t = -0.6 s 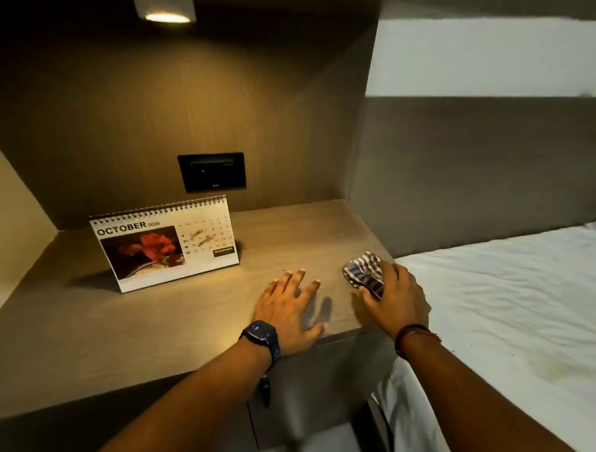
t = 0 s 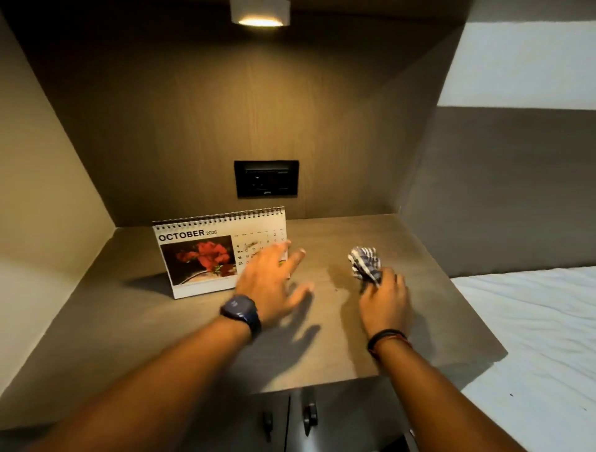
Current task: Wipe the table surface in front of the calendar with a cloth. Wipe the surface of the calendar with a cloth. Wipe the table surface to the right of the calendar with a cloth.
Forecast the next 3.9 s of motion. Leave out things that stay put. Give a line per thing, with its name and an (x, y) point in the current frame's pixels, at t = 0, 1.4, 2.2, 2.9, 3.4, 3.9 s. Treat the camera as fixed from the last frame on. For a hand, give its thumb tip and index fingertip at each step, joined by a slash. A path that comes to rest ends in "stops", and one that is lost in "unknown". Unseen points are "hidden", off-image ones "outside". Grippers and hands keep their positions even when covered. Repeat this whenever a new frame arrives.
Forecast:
checkered cloth: (366, 265) (254, 250) (252, 252) (238, 255) (233, 267) (435, 273)
left hand: (312, 285)/(302, 249) (241, 218)/(246, 199) (242, 220)/(247, 197) (244, 223)/(247, 197) (245, 224)/(242, 191) (365, 287)/(358, 236)
right hand: (372, 287)/(377, 277) (262, 258)/(268, 242) (265, 263)/(267, 246) (254, 271)/(252, 253) (254, 282)/(242, 266) (442, 287)/(445, 278)

